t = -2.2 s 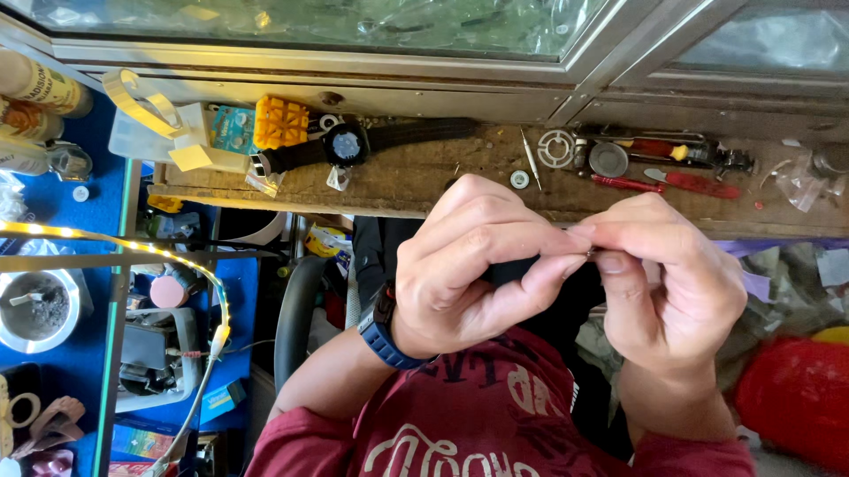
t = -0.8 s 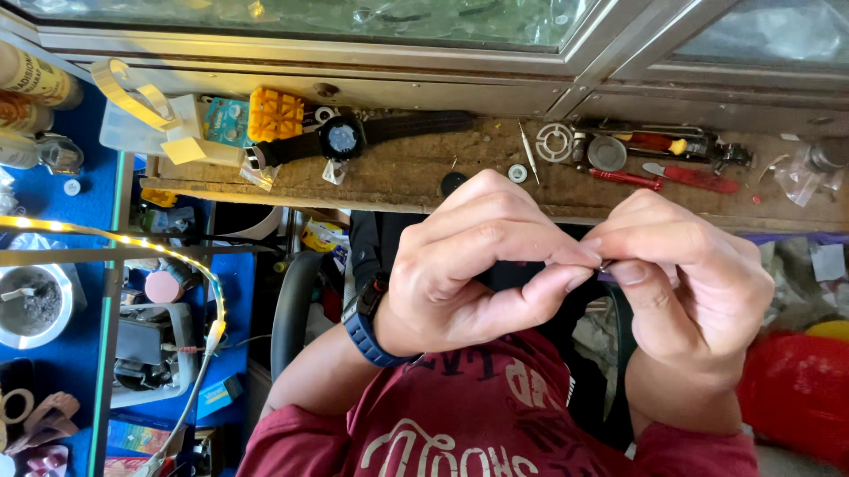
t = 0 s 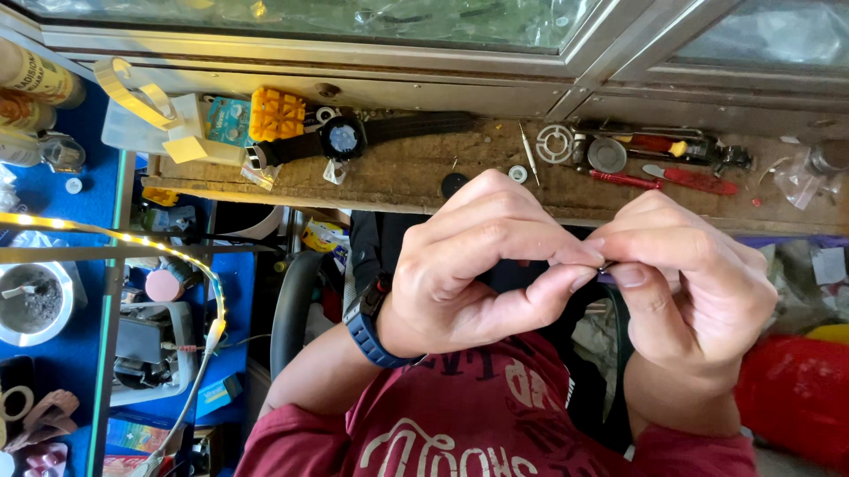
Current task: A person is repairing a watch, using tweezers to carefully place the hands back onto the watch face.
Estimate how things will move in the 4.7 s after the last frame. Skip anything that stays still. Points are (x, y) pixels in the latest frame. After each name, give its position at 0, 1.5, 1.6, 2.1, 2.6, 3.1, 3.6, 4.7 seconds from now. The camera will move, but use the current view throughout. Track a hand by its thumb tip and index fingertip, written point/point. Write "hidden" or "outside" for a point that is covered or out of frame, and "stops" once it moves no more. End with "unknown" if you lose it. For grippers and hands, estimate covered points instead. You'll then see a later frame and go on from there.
metal tweezers: (610, 266) (602, 235) (590, 234) (568, 231) (567, 228) (557, 212) (548, 198) hidden
tiny silver watch hand: (601, 268) (568, 222) (560, 218) (560, 225) (560, 224) (549, 208) (540, 191) hidden
left hand: (589, 273)/(585, 258) (556, 234)/(557, 217) (544, 228)/(544, 211) (546, 232)/(548, 214) (547, 233)/(549, 212) (539, 220)/(542, 195) (522, 198)/(529, 180) (413, 195)/(410, 182)
right hand: (622, 264)/(603, 249) (614, 236)/(606, 224) (604, 235)/(596, 220) (577, 236)/(580, 224) (576, 231)/(581, 222) (571, 224)/(575, 217) (558, 209)/(561, 203) (497, 187)/(492, 181)

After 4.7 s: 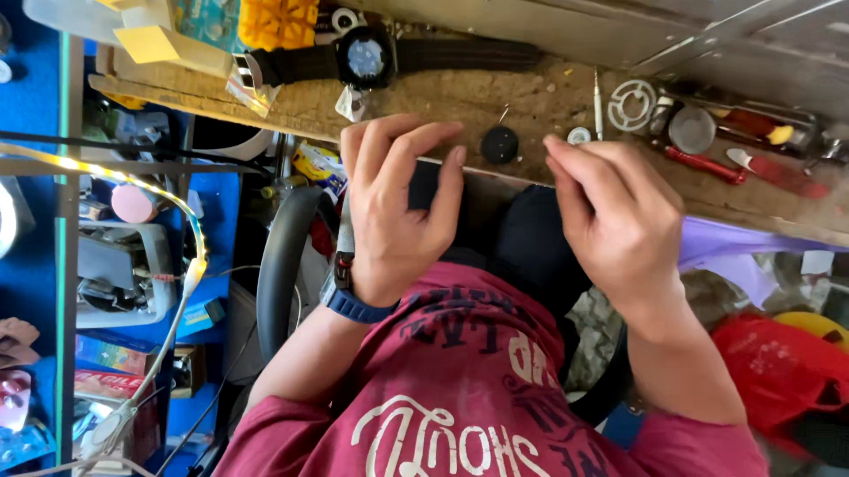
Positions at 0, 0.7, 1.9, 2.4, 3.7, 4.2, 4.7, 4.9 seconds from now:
left hand: (456, 150)/(456, 132) (492, 157)/(485, 128) (501, 144)/(496, 148) (489, 148)/(485, 137) (488, 154)/(488, 131) (500, 156)/(492, 121) stops
right hand: (562, 152)/(557, 144) (526, 151)/(519, 140) (527, 152)/(524, 135) (530, 148)/(525, 133) (529, 151)/(518, 133) (532, 150)/(518, 131) (533, 148)/(527, 127) (541, 142)/(536, 123)

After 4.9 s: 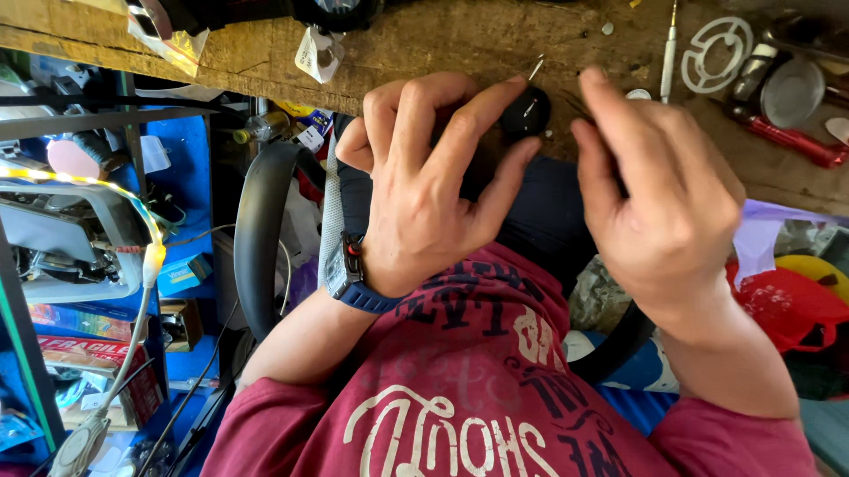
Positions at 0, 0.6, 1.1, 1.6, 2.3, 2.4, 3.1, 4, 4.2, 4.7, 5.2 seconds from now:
round black watch dial: (527, 113) (533, 99) (535, 100) stops
tiny silver watch hand: (529, 107) (534, 95) (535, 93) (535, 92) (536, 91) (535, 91) (536, 96) stops
right hand: (584, 118)/(580, 91) (564, 113)/(568, 114) (564, 114)/(560, 117) (573, 109)/(558, 116) (573, 116)/(557, 115) (572, 116)/(556, 116) (580, 123)/(552, 119) (569, 118)/(561, 122) (567, 117)/(560, 118) (575, 117)/(559, 119) (579, 116)/(556, 116)

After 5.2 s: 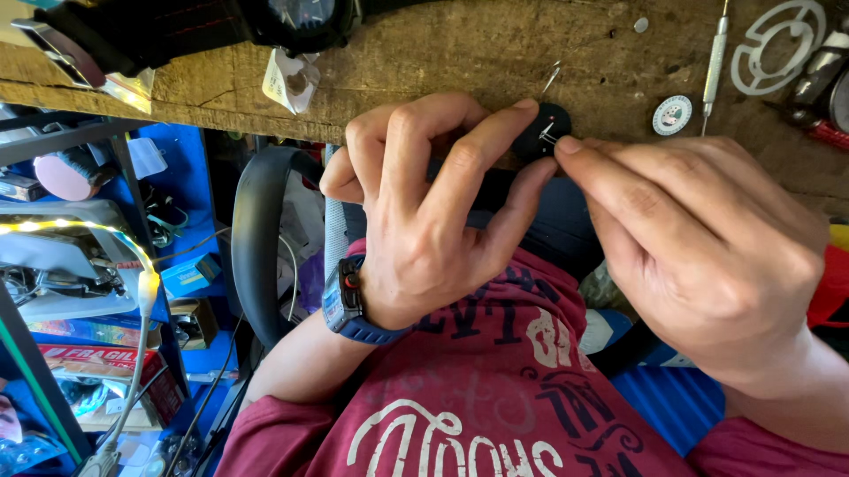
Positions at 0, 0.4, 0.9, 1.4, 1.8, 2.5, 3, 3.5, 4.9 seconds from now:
left hand: (548, 155)/(525, 110) (549, 157)/(526, 110) (549, 155)/(526, 111) (547, 156)/(526, 113) (550, 155)/(530, 112) (548, 154)/(529, 114) (547, 161)/(528, 116) (544, 162)/(536, 74) (533, 159)/(534, 101)
right hand: (593, 149)/(566, 150) (587, 149)/(567, 152) (596, 153)/(567, 152) (586, 149)/(566, 152) (590, 148)/(568, 150) (585, 154)/(567, 152) (585, 153)/(589, 146) (584, 126)/(590, 119) (584, 114)/(562, 126)

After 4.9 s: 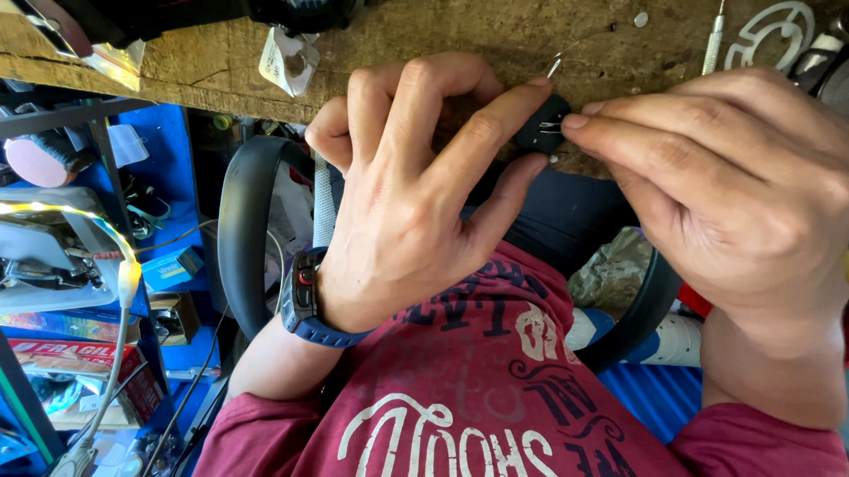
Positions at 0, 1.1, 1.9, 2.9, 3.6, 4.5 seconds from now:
left hand: (538, 148)/(542, 89) (548, 154)/(536, 95) (546, 151)/(544, 132) (549, 155)/(545, 134) (553, 158)/(550, 102) (547, 153)/(553, 106)
right hand: (589, 104)/(566, 116) (600, 145)/(583, 148) (599, 137)/(581, 140) (594, 135)/(581, 136) (589, 139)/(577, 139) (592, 142)/(572, 144)

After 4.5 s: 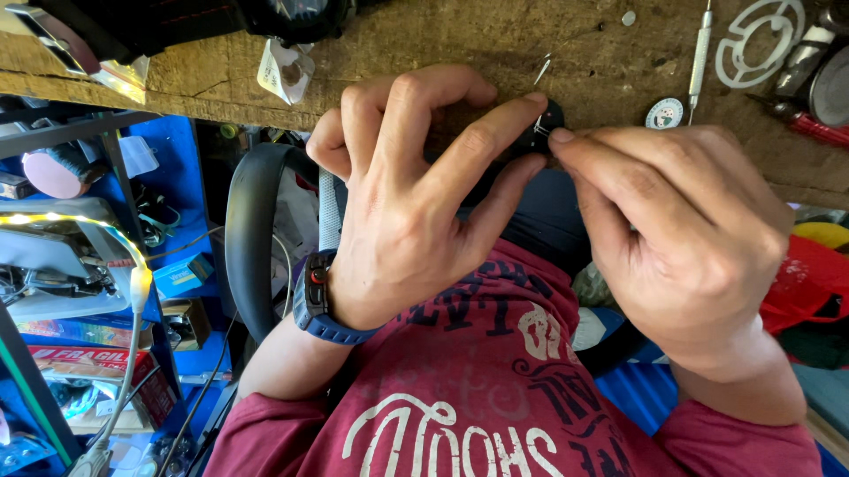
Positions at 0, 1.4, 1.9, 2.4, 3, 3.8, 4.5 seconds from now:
round black watch dial: (539, 127) (532, 130) (533, 128) (538, 139) (541, 138) (604, 134) (599, 120)
metal tweezers: (544, 131) hidden hidden hidden hidden (699, 174) (709, 153)
tiny silver watch hand: (537, 122) (531, 126) (533, 127) (539, 134) (543, 135) (603, 132) (597, 119)
left hand: (535, 152)/(539, 106) (529, 149)/(527, 112) (534, 145)/(531, 109) (544, 157)/(539, 112) (538, 163)/(544, 100) (610, 185)/(620, 92) (605, 174)/(623, 73)
right hand: (580, 140)/(560, 143) (582, 164)/(545, 118) (576, 166)/(539, 118) (595, 148)/(572, 130) (561, 155)/(577, 144) (639, 141)/(667, 129) (637, 125)/(655, 121)

